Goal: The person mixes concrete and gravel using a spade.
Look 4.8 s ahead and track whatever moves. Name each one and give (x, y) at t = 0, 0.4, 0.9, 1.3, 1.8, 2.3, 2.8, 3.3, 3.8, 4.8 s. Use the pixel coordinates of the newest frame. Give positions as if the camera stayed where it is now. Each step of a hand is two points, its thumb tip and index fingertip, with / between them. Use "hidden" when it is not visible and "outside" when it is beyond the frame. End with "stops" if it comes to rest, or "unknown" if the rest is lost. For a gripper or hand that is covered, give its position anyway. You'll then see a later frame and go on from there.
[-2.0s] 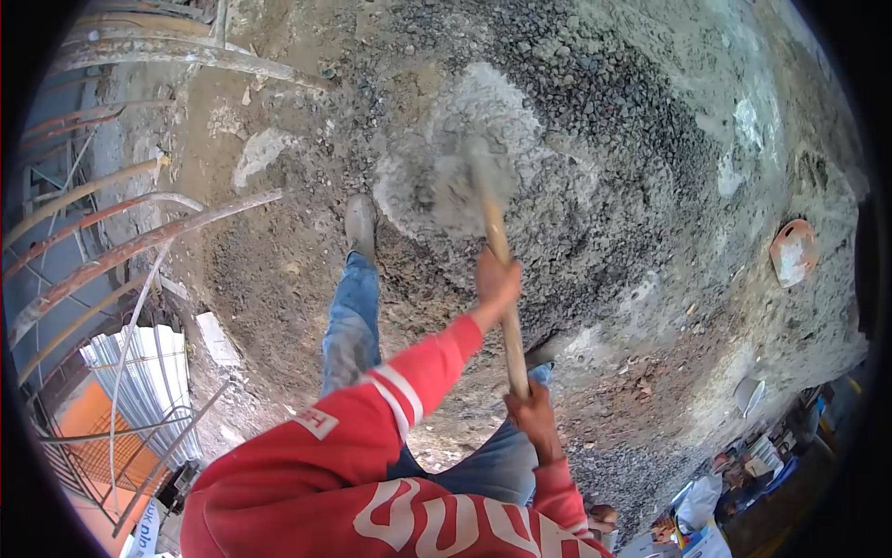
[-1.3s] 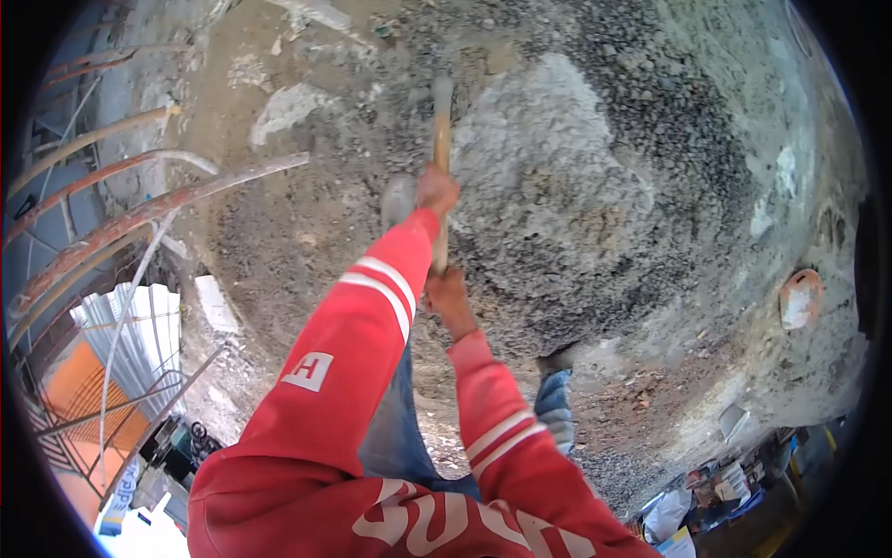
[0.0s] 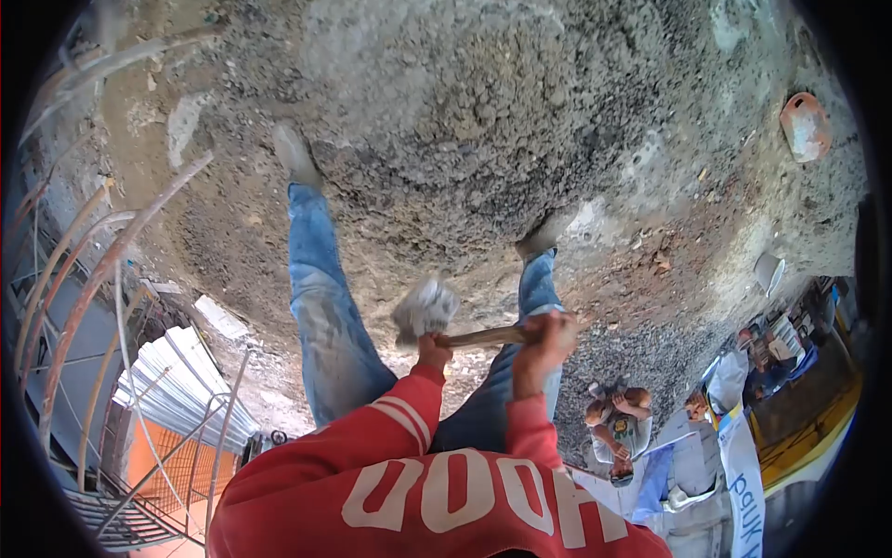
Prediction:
wooden-handled spade: (453, 339) (493, 233) (528, 112) (474, 330) (570, 154) (444, 290) (450, 153) (461, 279) (448, 244) (420, 272)
left hand: (433, 324)/(430, 331) (468, 234)/(465, 240) (493, 119)/(492, 124) (463, 312)/(465, 312) (534, 135)/(527, 143) (435, 284)/(436, 284) (421, 145)/(425, 145) (453, 279)/(452, 281) (441, 238)/(443, 243) (419, 272)/(420, 274)
right hand: (558, 310)/(557, 316) (553, 176)/(560, 184) (758, 4)/(738, 5) (517, 282)/(523, 283) (717, 149)/(706, 150) (476, 206)/(480, 205) (577, 81)/(565, 87) (533, 185)/(526, 193) (472, 204)/(474, 204) (422, 209)/(425, 209)

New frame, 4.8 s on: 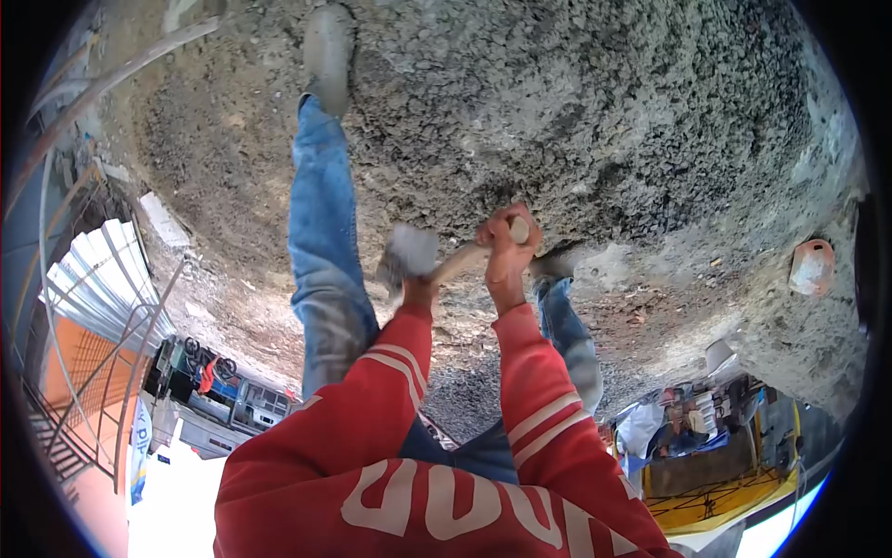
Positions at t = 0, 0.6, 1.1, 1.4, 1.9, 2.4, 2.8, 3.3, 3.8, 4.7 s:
wooden-handled spade: (442, 271) (629, 219) (581, 296) (538, 282) (761, 272) (502, 303) (599, 216) (722, 307) (615, 420) (349, 292)
left hand: (423, 255)/(424, 258) (527, 149)/(531, 156) (508, 264)/(506, 265) (495, 258)/(497, 262) (691, 178)/(690, 180) (461, 283)/(467, 284) (524, 187)/(525, 189) (682, 216)/(678, 228) (539, 266)/(529, 299) (308, 252)/(313, 252)
right hand: (503, 215)/(507, 217) (838, 330)/(839, 336) (777, 275)/(760, 281) (620, 289)/(623, 293) unknown

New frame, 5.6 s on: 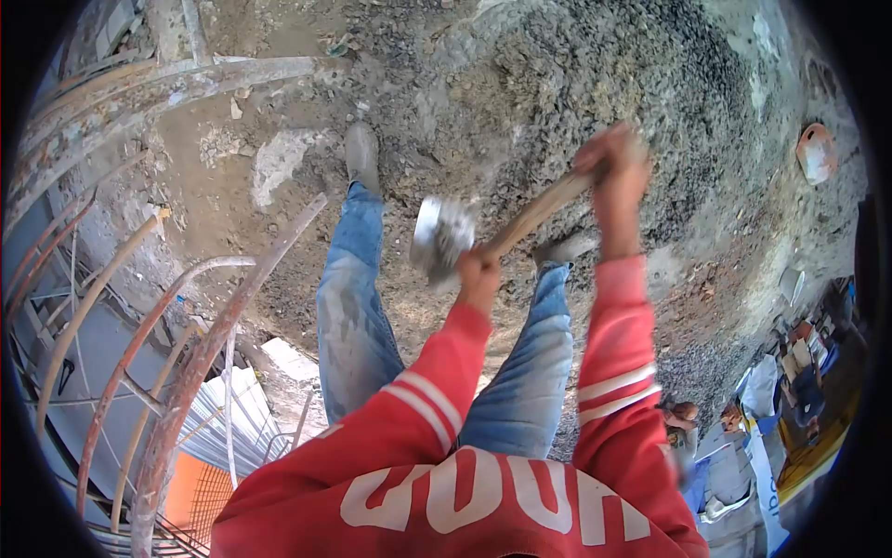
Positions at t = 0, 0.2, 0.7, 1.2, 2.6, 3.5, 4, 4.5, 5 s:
wooden-handled spade: (503, 240) (436, 297) (559, 100) (468, 293) (551, 256) (503, 286) (615, 230) (672, 267) (579, 408)
left hand: (472, 247)/(470, 246) (424, 300)/(423, 299) (498, 83)/(499, 83) (438, 295)/(441, 296) (517, 256)/(516, 259) (469, 294)/(471, 295) (550, 185)/(552, 192) (697, 223)/(685, 231) (542, 323)/(536, 343)
right hand: (607, 136)/(600, 146) (471, 222)/(476, 226) (733, 125)/(728, 131) (542, 216)/(544, 221) (615, 220)/(619, 224) (557, 221)/(557, 228) (747, 289)/(745, 298) (701, 315)/(696, 314) (643, 445)/(652, 423)

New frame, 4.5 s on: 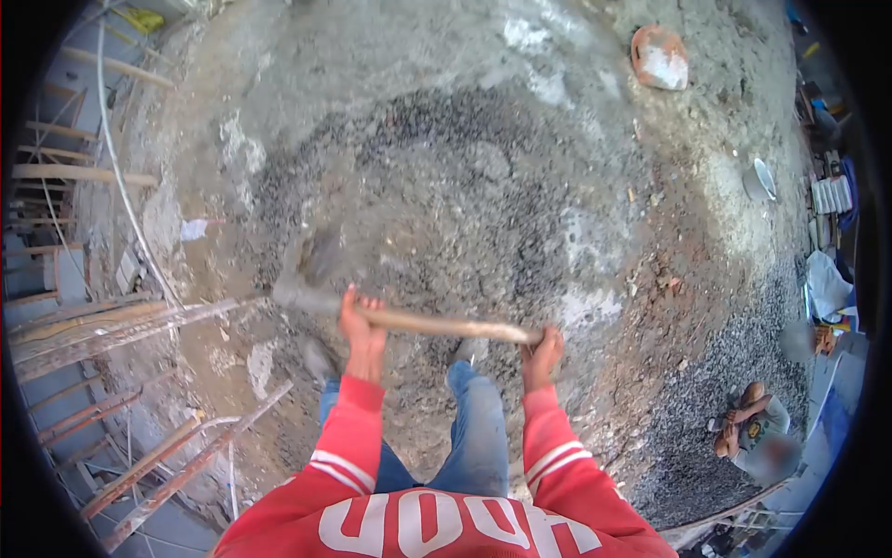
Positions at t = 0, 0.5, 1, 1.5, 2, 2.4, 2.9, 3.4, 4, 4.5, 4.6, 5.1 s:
wooden-handled spade: (394, 319) (337, 433) (411, 288) (600, 118) (562, 85) (527, 130) (463, 220) (577, 111) (504, 175) (474, 222) (517, 179) (583, 89)
left hand: (349, 286)/(353, 295) (306, 387)/(312, 401) (418, 343)/(415, 337) (628, 188)/(626, 192) (575, 137)/(574, 141) (520, 190)/(518, 194) (394, 317)/(390, 307) (560, 195)/(551, 183) (493, 251)/(490, 256) (392, 326)/(389, 313) (449, 274)/(444, 258) (592, 140)/(589, 141)
right hand: (550, 327)/(545, 330) (452, 471)/(468, 450) (411, 322)/(423, 312) (590, 119)/(590, 128) (550, 104)/(566, 99) (514, 146)/(537, 140) (435, 236)/(441, 235) (560, 117)/(570, 117) (490, 195)/(494, 202) (437, 232)/(438, 235) (490, 179)/(494, 179) (574, 108)/(589, 99)

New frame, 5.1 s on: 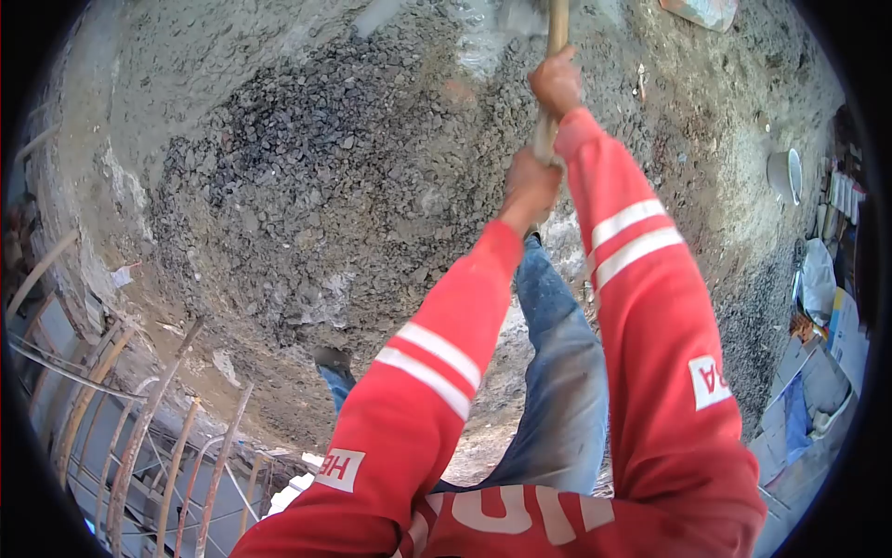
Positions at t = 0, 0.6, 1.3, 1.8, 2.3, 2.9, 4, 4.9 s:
wooden-handled spade: (557, 39) (435, 240) (332, 383) (478, 246) (396, 357) (272, 409) (513, 218) (270, 415)
left hand: (556, 167)/(552, 160) (429, 358)/(425, 356) (299, 471)/(291, 454) (473, 385)/(462, 373) (383, 439)/(384, 440) (254, 462)/(248, 450) (505, 337)/(498, 337) (235, 470)/(232, 456)
right hand: (535, 69)/(570, 52) (421, 269)/(454, 246) (296, 411)/(298, 410) (461, 280)/(487, 260) (399, 320)/(406, 316) (249, 429)/(254, 424) (491, 249)/(535, 220) (259, 409)/(259, 409)

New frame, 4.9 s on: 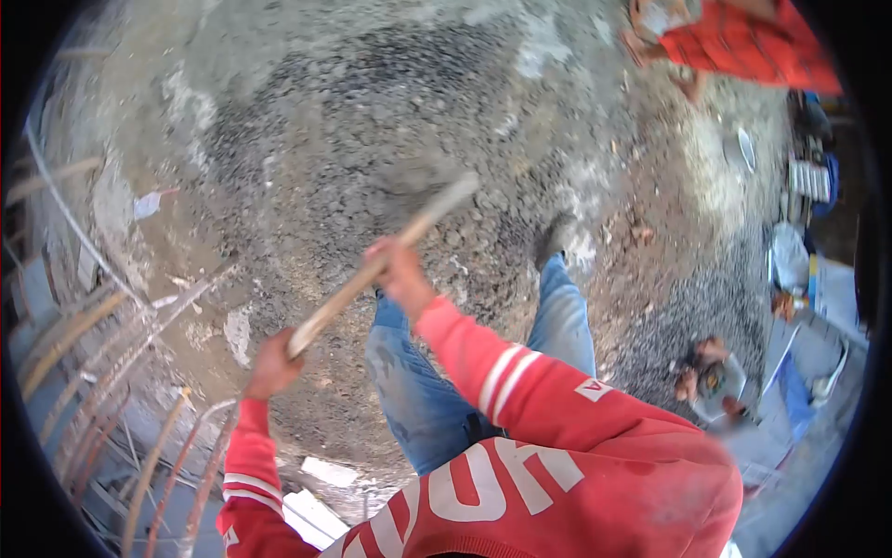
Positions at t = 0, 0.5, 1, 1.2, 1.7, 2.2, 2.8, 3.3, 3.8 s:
wooden-handled spade: (400, 243) (602, 206) (546, 218) (526, 238) (446, 266) (560, 193) (594, 161) (555, 212) (527, 259)
left hand: (304, 357)/(305, 335) (553, 329)/(542, 313) (554, 286)/(545, 287) (534, 303)/(529, 310) (370, 369)/(366, 350) (490, 316)/(483, 294) (592, 226)/(586, 228) (557, 288)/(552, 292) (505, 337)/(498, 349)
right hand: (386, 238)/(382, 242) (591, 214)/(589, 215) (535, 243)/(550, 237) (507, 262)/(514, 260) (460, 223)/(457, 228) (548, 194)/(555, 192) (579, 179)/(594, 174) (536, 240)/(556, 228) (512, 253)/(510, 258)

